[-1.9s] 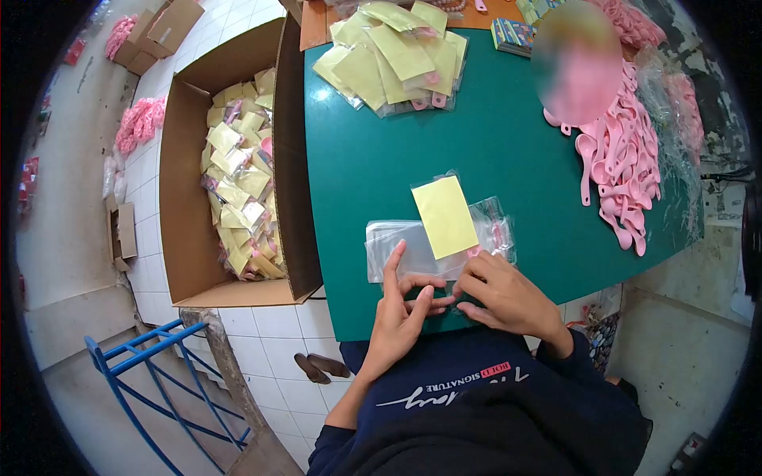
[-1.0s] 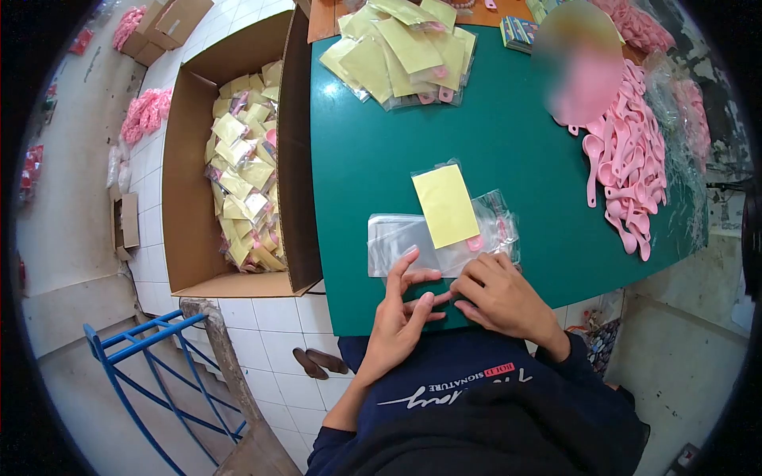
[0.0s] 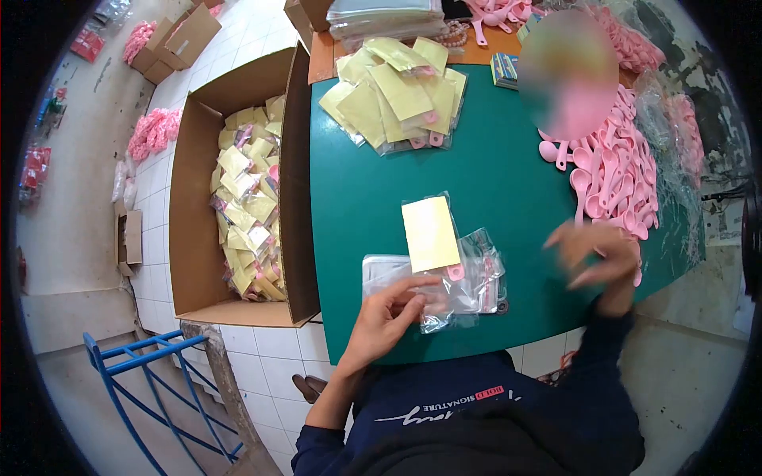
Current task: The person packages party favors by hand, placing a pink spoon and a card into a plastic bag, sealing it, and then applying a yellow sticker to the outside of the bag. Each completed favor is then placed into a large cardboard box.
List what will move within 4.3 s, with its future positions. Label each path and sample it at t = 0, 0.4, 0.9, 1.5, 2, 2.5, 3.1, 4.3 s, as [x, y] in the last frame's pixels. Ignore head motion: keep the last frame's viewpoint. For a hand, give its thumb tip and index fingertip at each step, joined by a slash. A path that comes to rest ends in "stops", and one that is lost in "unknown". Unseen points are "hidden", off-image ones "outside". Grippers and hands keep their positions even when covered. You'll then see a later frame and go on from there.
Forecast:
clear bag packed with yellow card and pink spoon: [433, 242] [434, 243] [435, 256] [427, 252] [420, 256] [416, 263] [427, 50] [427, 50]
clear plastic bag: hidden hidden hidden hidden hidden hidden [447, 264] [456, 241]
left hand: [424, 299]/[434, 278] [421, 296]/[438, 292] [432, 309]/[428, 298] [426, 292]/[419, 289] [409, 291]/[398, 287] [409, 299]/[399, 272] [436, 215]/[433, 186] [448, 275]/[470, 254]
right hand: [575, 285]/[578, 276] [537, 255]/[539, 209] [471, 294]/[471, 281] [456, 280]/[459, 279] [447, 279]/[447, 264] [446, 289]/[441, 256] [568, 149]/[578, 135] [514, 231]/[519, 212]

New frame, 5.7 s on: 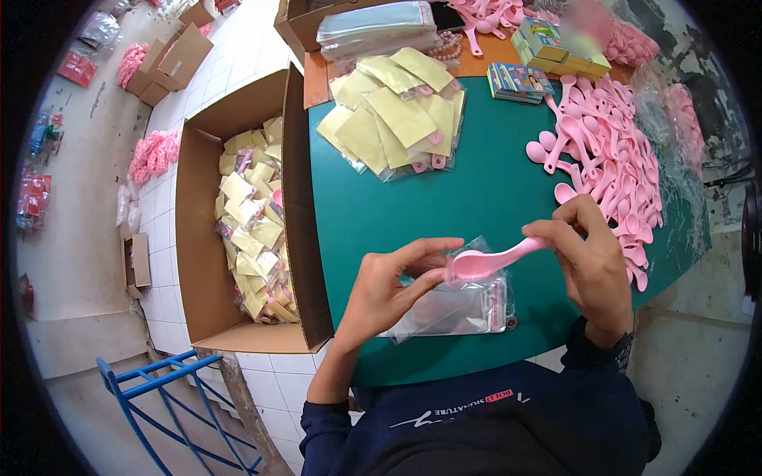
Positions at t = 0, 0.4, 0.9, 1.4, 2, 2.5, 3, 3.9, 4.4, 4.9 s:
pink plastic spoon: [498, 259] [498, 265] [481, 254] [436, 256] [435, 260] [446, 264] [472, 275] [477, 265] [472, 270] [468, 287]
clear plastic bag: [452, 276] [457, 280] [471, 249] [451, 234] [445, 245] [457, 260] [464, 269] [451, 248] [449, 246] [449, 260]
picture card with yellow back: hidden hidden [530, 78] [519, 80] [503, 115] [516, 215] [484, 256] [439, 234] [446, 239] [447, 255]
left hand: [449, 277]/[455, 241] [459, 278]/[463, 247] [455, 229]/[468, 205] [421, 229]/[443, 228] [421, 225]/[445, 226] [437, 234]/[455, 236] [473, 261]/[473, 219] [420, 297]/[397, 250] [431, 311]/[416, 270] [442, 310]/[427, 270]
right hand: [554, 243]/[540, 228] [547, 256]/[536, 240] [517, 229]/[533, 203] [523, 74]/[536, 74] [526, 94]/[530, 91] [545, 198]/[553, 184] [506, 258]/[503, 235] [472, 291]/[470, 255] [461, 327]/[461, 309] [454, 344]/[454, 328]

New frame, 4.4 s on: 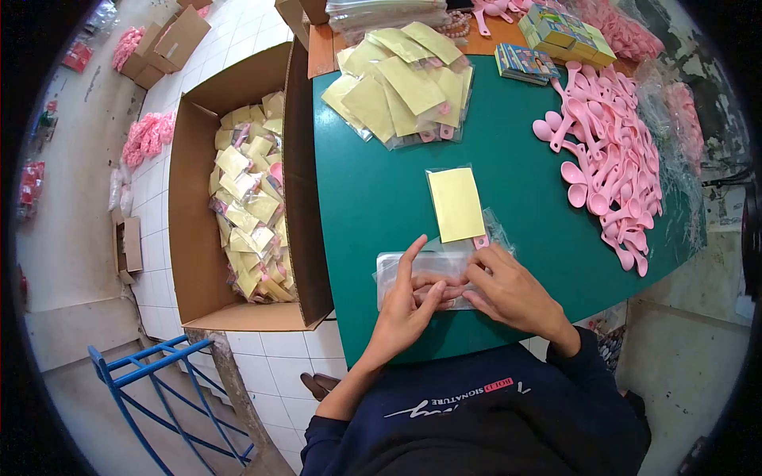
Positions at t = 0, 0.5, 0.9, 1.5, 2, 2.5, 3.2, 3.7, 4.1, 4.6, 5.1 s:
pink plastic spoon: [481, 242] [476, 257] [469, 261] [469, 266] [470, 272] [466, 277] [466, 281] [458, 175] stops
clear plastic bag: [460, 214] [457, 226] [452, 230] [445, 239] [441, 242] [437, 243] [438, 245] [440, 142] stops
picture card with yellow back: [457, 205] [457, 220] [452, 219] [445, 229] [441, 234] [436, 237] [438, 242] [439, 137] stops
pink plastic spoon: hidden hidden hidden hidden hidden hidden hidden hidden hidden [523, 209] [521, 250]
clear plastic bag: hidden hidden hidden hidden hidden hidden hidden [472, 243] [468, 255] [471, 254] [480, 263]
left hand: [439, 282]/[423, 239] [450, 281]/[435, 239] [444, 285]/[446, 261] [431, 302]/[431, 273] [438, 294]/[431, 287] [434, 286]/[424, 282] [433, 288]/[420, 256] [453, 218]/[445, 187] [466, 246]/[472, 225] [460, 250]/[458, 239] [459, 284]/[456, 268]
right hand: [471, 300]/[470, 281] [463, 317]/[464, 300] [607, 203]/[602, 192] [484, 282]/[484, 269] [479, 276]/[478, 274] [476, 262]/[480, 259] [475, 269]/[468, 234] [551, 134]/[551, 112] [576, 157]/[574, 142] [545, 236]/[541, 224] [541, 225]/[547, 222]

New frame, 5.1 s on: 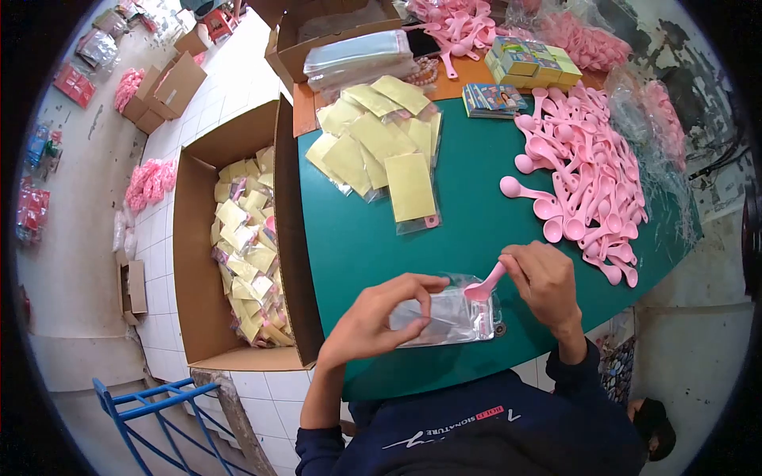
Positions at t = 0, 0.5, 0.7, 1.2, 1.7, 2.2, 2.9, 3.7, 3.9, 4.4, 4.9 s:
pink plastic spoon: [488, 283] [479, 263] [473, 270] [469, 250] [452, 269] [408, 306] [410, 301] [446, 312] [445, 320] [451, 311] [414, 328]
clear plastic bag: [443, 300] [433, 285] [436, 282] [437, 277] [437, 283] [415, 281] [420, 282] [448, 304] [450, 311] [427, 294] [395, 300]
picture card with yellow back: hidden hidden hidden [484, 89] [484, 89] [492, 98] [458, 231] [448, 302] [446, 307] [404, 282] [389, 293]
left hand: [429, 320]/[425, 306] [426, 290]/[420, 271] [433, 283]/[431, 263] [425, 280]/[420, 252] [430, 278]/[441, 277] [395, 266]/[427, 272] [409, 254]/[431, 263] [426, 323]/[422, 253] [419, 317]/[395, 246] [401, 317]/[377, 273] [390, 352]/[363, 311]
right hand: [505, 258]/[511, 254] [521, 231]/[521, 225] [507, 233]/[509, 227] [509, 214]/[509, 210] [471, 255]/[479, 239] [506, 91]/[518, 95] [490, 225]/[488, 213] [492, 290]/[500, 281] [483, 306]/[493, 300] [456, 326]/[450, 296] [427, 321]/[414, 295]

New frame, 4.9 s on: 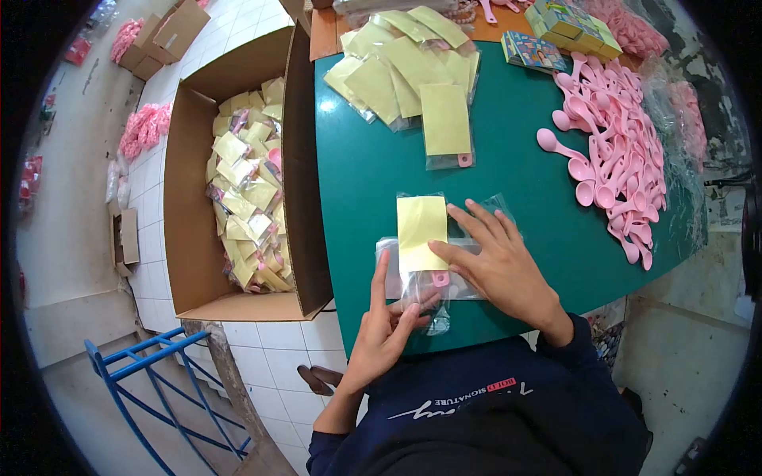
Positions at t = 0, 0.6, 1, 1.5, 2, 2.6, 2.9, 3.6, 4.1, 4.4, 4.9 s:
pink plastic spoon: [441, 278] [447, 274] [452, 271] [457, 268] [465, 276] [467, 280] [465, 285] [477, 218] [454, 117] stops
clear plastic bag: [424, 244] [426, 238] [428, 240] [432, 240] [439, 248] [435, 250] [433, 251] [434, 173] [434, 81] stops
picture card with yellow back: [423, 233] [422, 228] [425, 232] [430, 230] [436, 236] [435, 244] [433, 245] [433, 169] [433, 76] stops
pink plastic spoon: [561, 148] [561, 148] [561, 148] [561, 148] [561, 148] [561, 148] [561, 148] [561, 148] [563, 144] [554, 133] [550, 133]
clear plastic bag: hidden hidden hidden hidden hidden hidden [480, 226] [479, 235] [478, 240] [463, 235] [464, 226]
left hand: [411, 305]/[382, 254] [400, 312]/[394, 272] [422, 306]/[408, 257] [437, 307]/[455, 290] [426, 330]/[437, 311] [436, 308]/[432, 304] [430, 301]/[421, 292] [430, 235]/[417, 179] [475, 229]/[478, 208] [459, 224]/[453, 217] [454, 221]/[450, 200]
right hand: [455, 271]/[443, 241] [432, 326]/[434, 307] [436, 335]/[434, 319] [652, 143]/[650, 135] [473, 298]/[474, 283] [476, 287]/[474, 284] [472, 275]/[476, 273] [497, 227]/[493, 178] [583, 162]/[585, 150] [575, 164]/[579, 150] [575, 143]/[573, 132]

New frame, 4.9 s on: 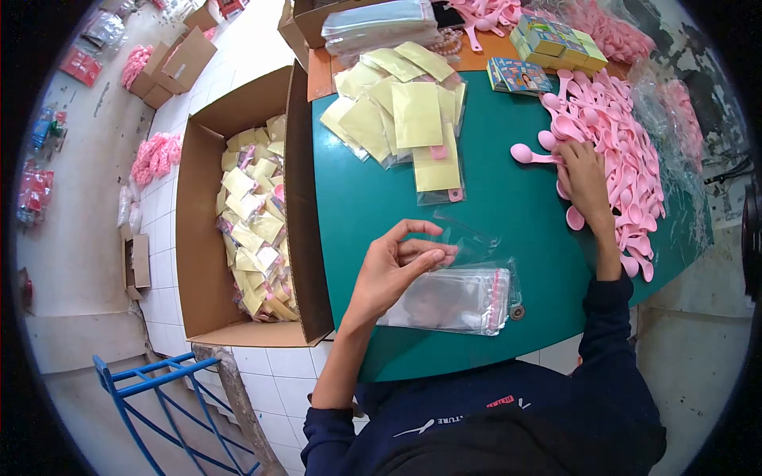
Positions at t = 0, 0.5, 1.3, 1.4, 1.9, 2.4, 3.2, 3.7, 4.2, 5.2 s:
pink plastic spoon: [537, 157] [506, 220] [500, 230] [500, 229] [499, 238] [471, 243] [423, 260] [435, 276] [445, 304] [462, 303]
clear plastic bag: [450, 256] [450, 269] [455, 285] [455, 280] [458, 288] [455, 264] [434, 225] [443, 269] [457, 299] [468, 293]
picture card with yellow back: [524, 75] [524, 75] [524, 75] [524, 75] [524, 75] [524, 75] [525, 78] [502, 212] [500, 273] [461, 290]
left hand: [439, 251]/[436, 232] [444, 257]/[440, 234] [456, 269]/[455, 244] [457, 266]/[457, 243] [461, 280]/[469, 244] [438, 247]/[453, 238] [405, 218]/[421, 202] [436, 239]/[451, 233] [459, 277]/[461, 270] [423, 311]/[424, 268]
right hand: [562, 163]/[559, 153] [540, 221]/[538, 207] [527, 206]/[532, 177] [523, 210]/[535, 181] [521, 217]/[534, 186] [490, 221]/[500, 200] [537, 65]/[545, 58] [522, 197]/[521, 184] [528, 270]/[530, 254] [499, 286]/[505, 274]

